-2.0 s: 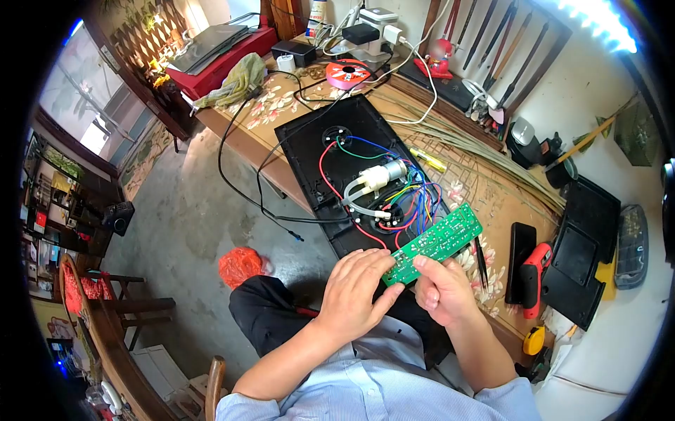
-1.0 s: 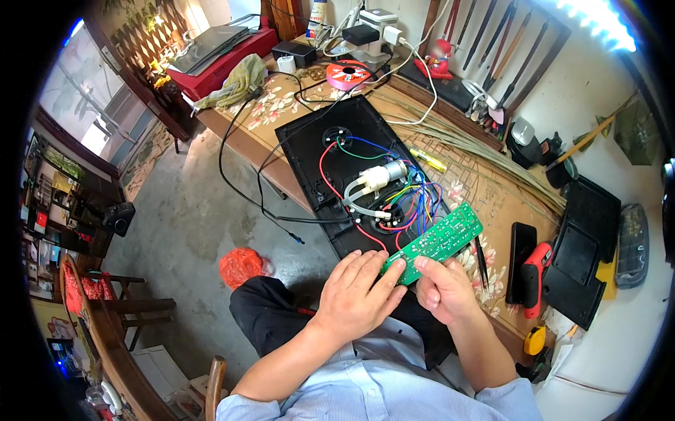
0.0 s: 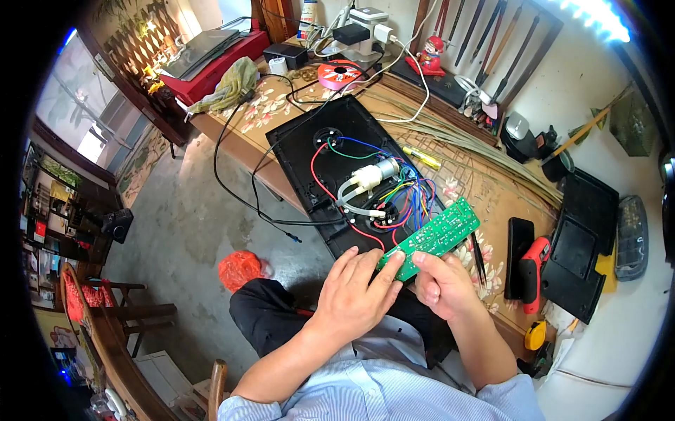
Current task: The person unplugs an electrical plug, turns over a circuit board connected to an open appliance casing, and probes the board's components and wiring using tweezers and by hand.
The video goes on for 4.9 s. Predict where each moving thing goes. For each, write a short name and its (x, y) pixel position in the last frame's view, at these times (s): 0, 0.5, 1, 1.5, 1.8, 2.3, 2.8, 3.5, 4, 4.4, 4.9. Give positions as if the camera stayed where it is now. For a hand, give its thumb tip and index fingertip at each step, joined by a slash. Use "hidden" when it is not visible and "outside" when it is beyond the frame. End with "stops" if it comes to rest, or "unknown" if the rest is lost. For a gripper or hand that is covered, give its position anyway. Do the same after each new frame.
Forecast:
green and yellow circuit board: (429, 240) (428, 242) (430, 241) (428, 243) (428, 245) (429, 244) (425, 248) stops
left hand: (393, 286)/(400, 255) (402, 288)/(383, 247) (403, 286)/(385, 247) (406, 288)/(387, 247) (405, 287)/(389, 246) (404, 284)/(390, 243) (402, 282)/(393, 243) stops
right hand: (416, 255)/(416, 261) (418, 254)/(418, 262) (415, 255)/(414, 261) (419, 253)/(418, 265) (420, 254)/(422, 266) (422, 254)/(421, 266) (446, 254)/(447, 259) (413, 255)/(428, 256) stops

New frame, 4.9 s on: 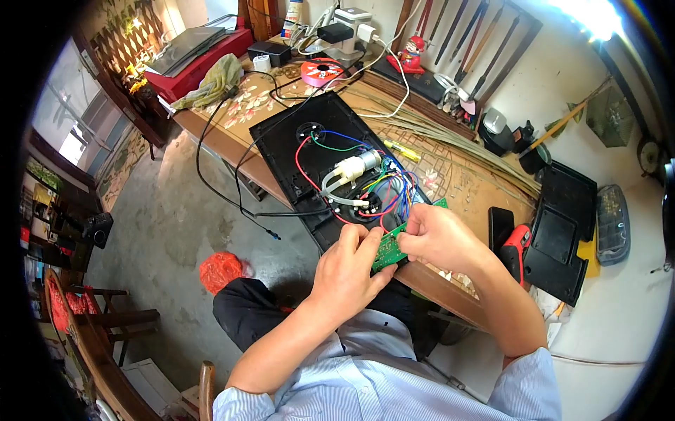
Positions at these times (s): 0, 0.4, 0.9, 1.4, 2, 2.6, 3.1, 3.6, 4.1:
right hand: (403, 240)/(415, 240) (402, 243)/(413, 244) (401, 243)/(414, 243) (401, 243)/(414, 242) (402, 243)/(414, 242) (401, 242)/(413, 242) (401, 242)/(414, 242) (413, 244)/(417, 235) (411, 253)/(406, 232)

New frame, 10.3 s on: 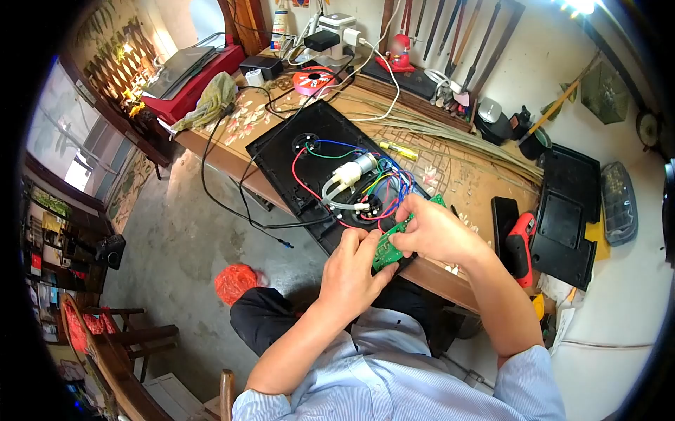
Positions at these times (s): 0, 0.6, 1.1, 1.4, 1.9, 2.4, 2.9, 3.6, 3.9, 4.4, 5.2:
black tweezers: (455, 212) (461, 224) (464, 232) (488, 229) (430, 266) (428, 268) (432, 266) stops
right hand: (398, 239)/(403, 222) (407, 231)/(408, 216) (465, 249)/(475, 242) (477, 241)/(482, 241) (401, 260)/(417, 251) (400, 260)/(415, 253) (402, 260)/(417, 253) stops

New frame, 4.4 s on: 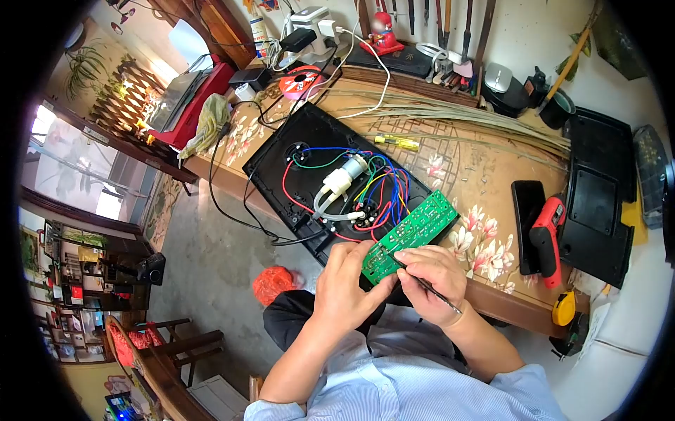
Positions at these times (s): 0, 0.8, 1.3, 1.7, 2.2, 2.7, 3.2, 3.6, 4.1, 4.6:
green and yellow circuit board: (409, 237) (409, 237) (399, 206) (365, 186) (359, 188) (358, 189) (360, 188) (361, 187) (355, 183) (360, 178)
black tweezers: (424, 283) (424, 282) (466, 268) (417, 245) (411, 228) (409, 228) (415, 223) (414, 226) (396, 236) (387, 252)
left hand: (388, 280)/(370, 243) (390, 280)/(371, 243) (363, 238)/(365, 228) (319, 200)/(346, 210) (311, 203)/(343, 212) (309, 204)/(343, 214) (310, 203)/(343, 215) (310, 205)/(346, 213) (328, 226)/(341, 215) (318, 215)/(341, 213)
right hand: (399, 272)/(410, 266) (401, 270)/(412, 266) (437, 265)/(458, 252) (389, 242)/(399, 229) (376, 227)/(384, 219) (376, 225)/(384, 219) (379, 221)/(387, 218) (380, 223)/(387, 218) (369, 233)/(379, 221) (364, 243)/(368, 232)

